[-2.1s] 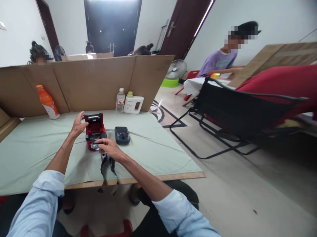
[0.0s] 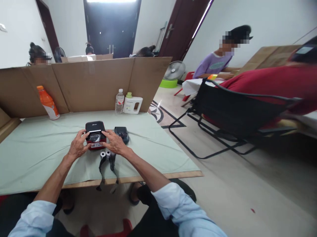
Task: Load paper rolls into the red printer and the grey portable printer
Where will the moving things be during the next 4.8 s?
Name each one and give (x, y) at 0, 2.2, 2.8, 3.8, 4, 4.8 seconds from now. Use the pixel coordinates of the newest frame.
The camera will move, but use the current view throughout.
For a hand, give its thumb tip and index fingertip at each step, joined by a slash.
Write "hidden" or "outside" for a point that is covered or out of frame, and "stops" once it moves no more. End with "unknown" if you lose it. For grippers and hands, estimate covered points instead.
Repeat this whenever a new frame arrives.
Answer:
red printer with black lid: (96, 135) (62, 142) (63, 140) stops
paper roll with wide black strip: (95, 137) (58, 144) (60, 141) stops
left hand: (91, 143)/(90, 133) (60, 151)/(51, 137) (68, 167)/(69, 160) (107, 155)/(108, 150) (107, 154)/(109, 150) (117, 142)/(119, 131)
right hand: (101, 143)/(100, 132) (68, 153)/(68, 143) (117, 146)/(116, 151) (116, 152)/(112, 149) (115, 152)/(112, 150) (126, 141)/(124, 137)

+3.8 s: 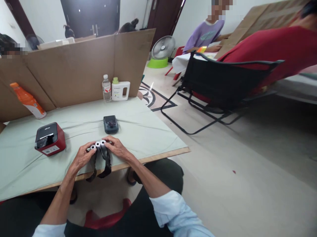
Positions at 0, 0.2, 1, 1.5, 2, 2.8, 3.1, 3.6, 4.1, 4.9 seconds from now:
grey portable printer: (110, 124) (110, 124) (109, 125) (88, 133) stops
dark purple printed paper roll: (112, 124) (112, 124) (110, 124) (87, 131) stops
left hand: (96, 149)/(98, 143) (96, 148)/(99, 143) (107, 133)/(108, 122) (85, 139)/(83, 128) (83, 138)/(83, 132) (84, 129)/(87, 128) (82, 133)/(80, 122) (85, 142)/(82, 135) (79, 135)/(82, 135) (81, 134)/(80, 132)
right hand: (104, 144)/(101, 141) (104, 144)/(101, 142) (116, 131)/(113, 127) (96, 135)/(93, 136) (97, 137)/(91, 135) (97, 137)/(92, 134) (97, 137)/(93, 134) (97, 138)/(93, 134) (96, 138)/(92, 134) (94, 140)/(92, 133)

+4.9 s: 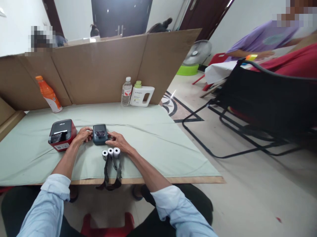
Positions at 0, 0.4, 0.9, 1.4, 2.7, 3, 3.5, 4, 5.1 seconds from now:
grey portable printer: (100, 134) (100, 134) (100, 135) (100, 134) (102, 132) (102, 130) (103, 130) (104, 130) (111, 130)
dark purple printed paper roll: (101, 134) (101, 134) (101, 134) (101, 134) (101, 134) (101, 134) (102, 131) (101, 126) (129, 138)
left hand: (93, 133)/(92, 131) (93, 133)/(93, 131) (93, 133)/(94, 130) (93, 133)/(93, 126) (97, 122)/(97, 120) (95, 120)/(94, 120) (95, 131)/(100, 127) (94, 128)/(100, 126) (124, 137)/(127, 140)
right hand: (105, 142)/(105, 134) (106, 142)/(104, 134) (105, 142)/(104, 137) (105, 142)/(105, 138) (105, 141)/(104, 135) (105, 141)/(104, 135) (105, 141)/(104, 136) (105, 141)/(104, 134) (128, 139)/(127, 140)

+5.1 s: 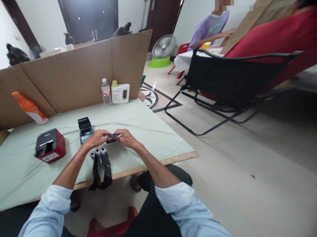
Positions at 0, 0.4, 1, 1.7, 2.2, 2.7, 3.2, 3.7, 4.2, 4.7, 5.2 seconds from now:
white paper roll with dark printed end: (98, 152) (98, 152) (98, 152) (98, 152) (99, 152) (97, 155) (98, 156) (98, 156) (95, 152) (89, 147) (88, 145)
dark purple printed paper roll: (111, 138) (113, 140) (115, 146) (116, 157) stops
left hand: (108, 137)/(112, 140) (101, 140)/(104, 139) (92, 156)/(96, 150) (89, 158)/(93, 155) (97, 156)/(102, 150) (93, 158)/(100, 154) (93, 159)/(100, 153) (94, 159)/(102, 155) (89, 154)/(94, 151) (84, 150)/(89, 146) (82, 152)/(87, 145)
right hand: (113, 138)/(113, 140) (115, 141)/(114, 142) (119, 146)/(117, 147) (118, 141)/(117, 144) (116, 142)/(114, 142) (116, 142)/(114, 142) (116, 142)/(114, 142) (116, 142)/(114, 143) (111, 142)/(109, 141) (102, 157)/(93, 149) (99, 148)/(93, 146)

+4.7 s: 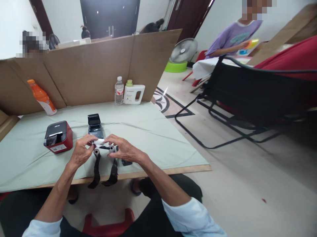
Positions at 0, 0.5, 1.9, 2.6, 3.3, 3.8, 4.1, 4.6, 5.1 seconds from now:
white paper roll with dark printed end: (99, 142) (98, 140) (99, 136) (95, 129) (96, 127) (96, 130) (95, 131) hidden hidden
left hand: (93, 145)/(99, 142) (91, 146)/(97, 140) (93, 142)/(101, 136) (90, 131)/(95, 127) (91, 130)/(96, 126) (90, 131)/(96, 129) (87, 126)/(89, 117) (89, 127)/(92, 120) (89, 134)/(92, 129)
right hand: (110, 154)/(102, 145) (109, 145)/(103, 141) (102, 138)/(97, 136) (101, 138)/(95, 132) (99, 132)/(98, 132) (98, 134)/(97, 135) (98, 135)/(97, 136) (94, 135)/(96, 137) (95, 137)/(97, 140)

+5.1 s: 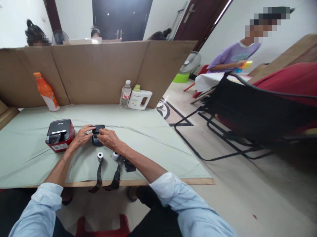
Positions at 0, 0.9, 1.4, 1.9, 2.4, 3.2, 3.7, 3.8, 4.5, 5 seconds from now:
grey portable printer: (99, 135) (100, 135) (100, 136) (101, 134) (101, 134) (117, 129) (124, 130) stops
left hand: (92, 134)/(96, 129) (98, 144)/(96, 132) (97, 145)/(96, 131) (97, 145)/(97, 123) (96, 144)/(100, 123) (116, 140)/(118, 118) (122, 139)/(124, 118) (119, 132)/(118, 115) (50, 136)/(47, 133) (55, 138)/(55, 136)
right hand: (98, 137)/(100, 141) (104, 139)/(102, 132) (113, 137)/(111, 133) (125, 139)/(123, 142) (125, 141)/(123, 145) (127, 140)/(125, 144) (131, 142)/(130, 148) (131, 142)/(130, 147) (126, 135)/(126, 142) (64, 151)/(62, 137)

